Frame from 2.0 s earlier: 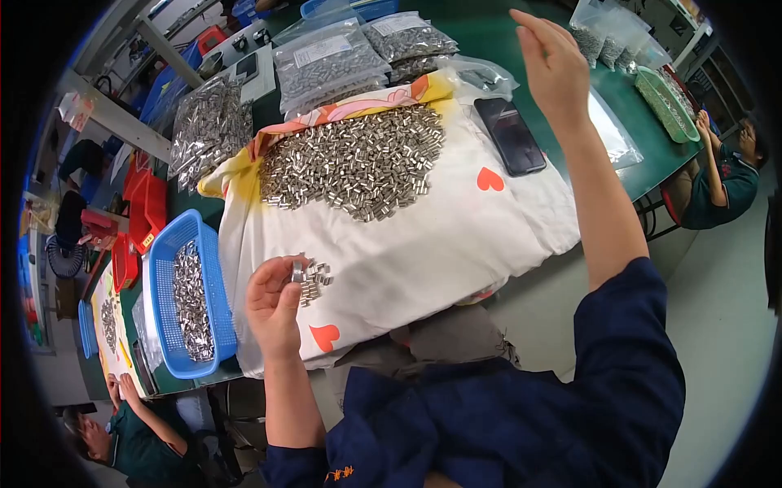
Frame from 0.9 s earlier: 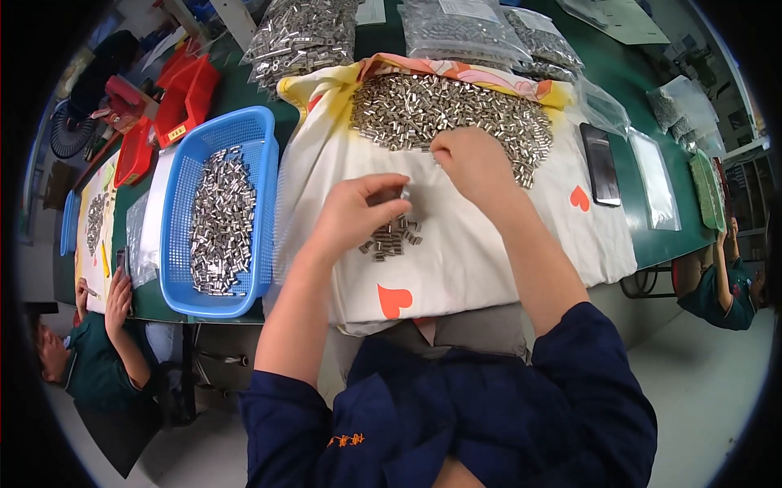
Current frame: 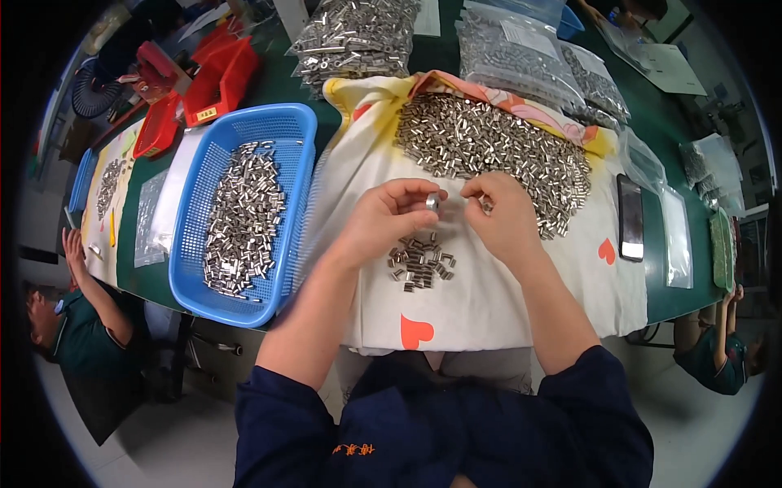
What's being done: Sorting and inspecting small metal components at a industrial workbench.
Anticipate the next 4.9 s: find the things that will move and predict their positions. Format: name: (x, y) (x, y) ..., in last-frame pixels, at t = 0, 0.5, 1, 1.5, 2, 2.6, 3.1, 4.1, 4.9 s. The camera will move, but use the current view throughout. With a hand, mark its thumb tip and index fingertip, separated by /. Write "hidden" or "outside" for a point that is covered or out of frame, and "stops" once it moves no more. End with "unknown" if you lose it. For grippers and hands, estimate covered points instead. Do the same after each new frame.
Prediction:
round metal ring gauge: (433, 201) (437, 210) (438, 216) (438, 221) (436, 222) (433, 206) (437, 217) (433, 210) (437, 224)
small metal sleeve: (466, 199) (445, 212) (449, 212) hidden hidden hidden hidden hidden hidden
left hand: (432, 215)/(436, 188) (432, 225)/(439, 196) (437, 229)/(441, 206) (434, 230)/(443, 206) (433, 232)/(442, 209) (431, 219)/(434, 195) (434, 228)/(439, 205) (429, 222)/(435, 196) (436, 236)/(441, 212)
right hand: (474, 203)/(470, 196) (452, 218)/(450, 209) (456, 217)/(456, 208) (480, 196)/(478, 191) (458, 205)/(456, 201) (448, 216)/(450, 211) (454, 218)/(452, 207) (456, 215)/(453, 207) (490, 190)/(490, 183)

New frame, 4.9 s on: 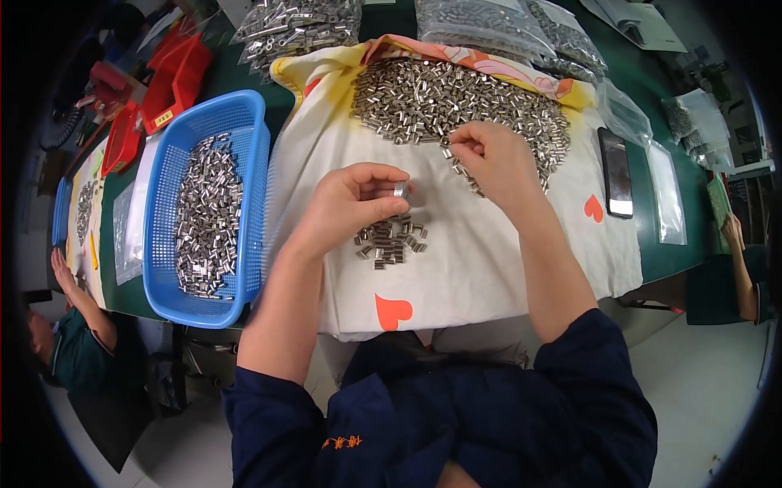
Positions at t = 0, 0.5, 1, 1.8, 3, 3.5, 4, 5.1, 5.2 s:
small metal sleeve: hidden hidden hidden (444, 141) (402, 181) hidden hidden hidden hidden
left hand: (401, 204)/(404, 178) (406, 212)/(411, 187) (395, 191)/(398, 164) (395, 206)/(398, 179) (395, 194)/(397, 167) (405, 207)/(408, 183) (393, 192)/(397, 165) (410, 219)/(414, 193) (410, 218)/(413, 192)
right hand: (455, 149)/(455, 141) (445, 156)/(449, 155) (418, 183)/(416, 177) (444, 156)/(445, 144) (416, 189)/(415, 178) (448, 149)/(442, 146) (420, 174)/(413, 171) (432, 144)/(431, 138) (430, 144)/(430, 140)

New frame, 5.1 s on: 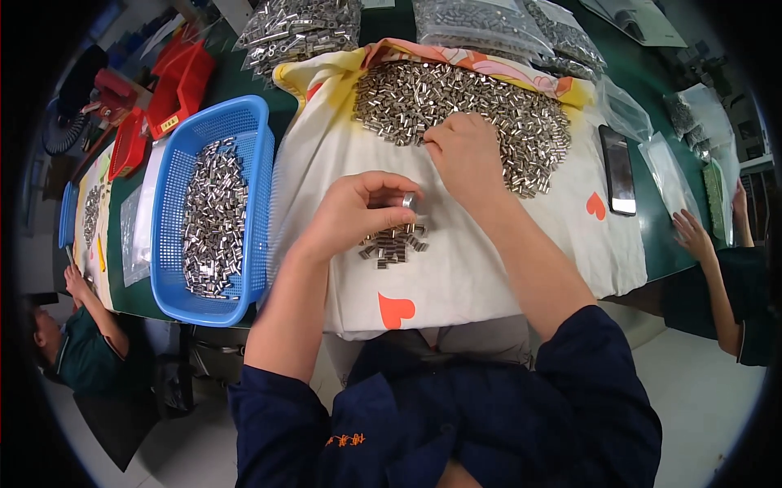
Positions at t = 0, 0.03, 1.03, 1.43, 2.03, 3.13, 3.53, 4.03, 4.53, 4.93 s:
round metal ring gauge: (409, 201) (409, 201) (393, 174) (402, 192) (402, 184) (406, 199) (398, 183) (396, 177) (402, 185) (390, 169)
left hand: (411, 219)/(415, 193) (411, 218)/(414, 192) (393, 188)/(394, 162) (401, 203)/(403, 178) (401, 197)/(406, 172) (404, 212)/(408, 185) (399, 195)/(401, 171) (395, 190)/(397, 165) (401, 198)/(403, 173) (389, 181)/(391, 155)
right hand: (432, 145)/(431, 139) (431, 146)/(430, 141) (410, 182)/(410, 177) (439, 157)/(436, 145) (431, 158)/(430, 154) (450, 148)/(448, 141) (441, 153)/(439, 150) (414, 183)/(413, 176) (422, 176)/(423, 167) (417, 172)/(409, 162)

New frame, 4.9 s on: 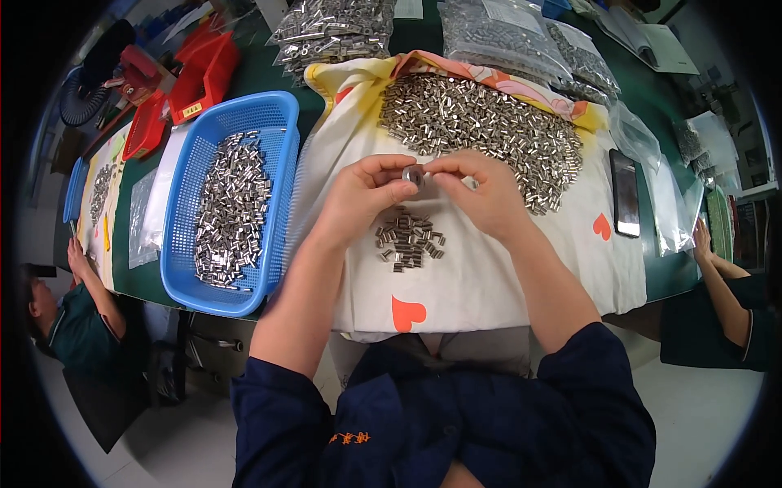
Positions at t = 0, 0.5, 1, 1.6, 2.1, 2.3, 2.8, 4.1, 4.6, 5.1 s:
round metal ring gauge: (413, 176) (426, 196) (415, 180) (415, 178) (419, 190) (422, 194) (420, 189) (419, 197) (417, 196) (415, 182)
left hand: (411, 187)/(414, 162) (427, 208)/(429, 187) (415, 192)/(417, 168) (414, 190)/(416, 166) (418, 200)/(421, 177) (420, 205)/(423, 182) (416, 201)/(422, 176) (416, 208)/(421, 183) (418, 208)/(423, 183) (415, 193)/(418, 170)
right hand: (439, 180)/(432, 170) (450, 160)/(443, 155) (439, 181)/(434, 175) (433, 187)/(434, 182) (435, 192)/(436, 184) (464, 171)/(464, 164) (476, 177)/(481, 177) (452, 181)/(449, 174) (454, 181)/(451, 178) (433, 190)/(435, 184)

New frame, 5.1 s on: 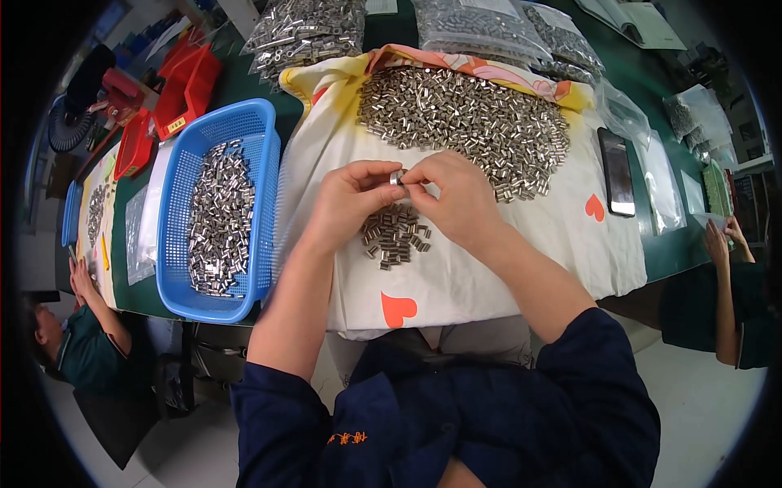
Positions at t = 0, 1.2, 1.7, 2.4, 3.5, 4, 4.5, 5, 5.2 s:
round metal ring gauge: (397, 178) (387, 181) (358, 141) hidden (389, 190) stops
handful of small metal sleeves: (397, 245) (397, 245) (376, 248) (377, 270) (398, 279) (400, 296) (416, 294) (419, 307) (422, 308)
left hand: (397, 190)/(399, 167) (371, 181)/(384, 161) (348, 142)/(352, 126) (405, 191)/(406, 170) (400, 298)/(416, 292) unknown
right hand: (414, 185)/(416, 179) (422, 167)/(417, 168) (381, 255)/(364, 217) (382, 275)/(368, 248) (398, 272)/(400, 252) (400, 287)/(404, 271) (412, 282)/(411, 269) (412, 290)/(413, 281) (416, 288)/(415, 281)

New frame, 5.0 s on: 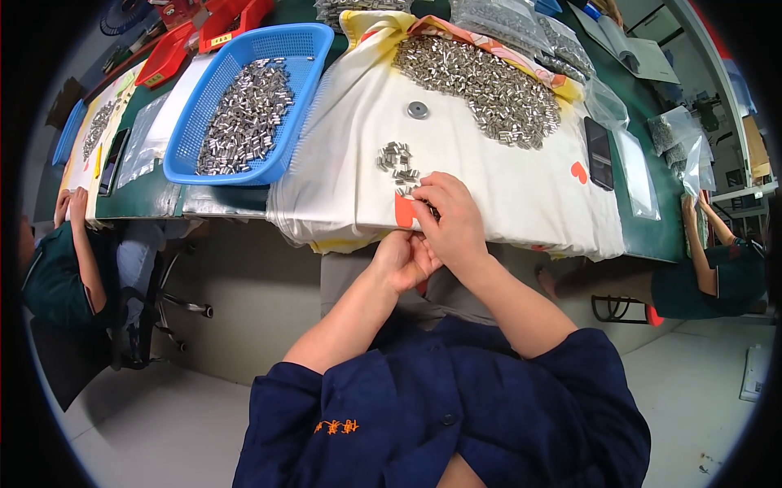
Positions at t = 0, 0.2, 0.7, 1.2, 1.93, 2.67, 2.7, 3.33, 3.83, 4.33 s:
handful of small metal sleeves: (430, 209) (432, 211) (418, 233) (406, 251) (222, 106) hidden hidden hidden hidden hidden
handful of small metal sleeves: (395, 159) (395, 159) (395, 159) (395, 159) (395, 159) (382, 166) (380, 166) (398, 210) (401, 247) hidden
left hand: (415, 216)/(438, 214) (416, 216)/(438, 215) (419, 222)/(442, 222) (404, 227)/(422, 231) (221, 69)/(233, 79) (396, 250)/(411, 262) (399, 242)/(416, 253) (398, 218)/(425, 220) (402, 217)/(425, 221) (384, 238)/(400, 244)
right hand: (420, 204)/(422, 194) (424, 203)/(424, 196) (415, 260)/(412, 250) (423, 153)/(417, 144) (432, 145)/(427, 136) (376, 165)/(378, 150) (377, 166)/(379, 152) (399, 222)/(399, 208) (409, 236)/(401, 223) (389, 280)/(381, 272)

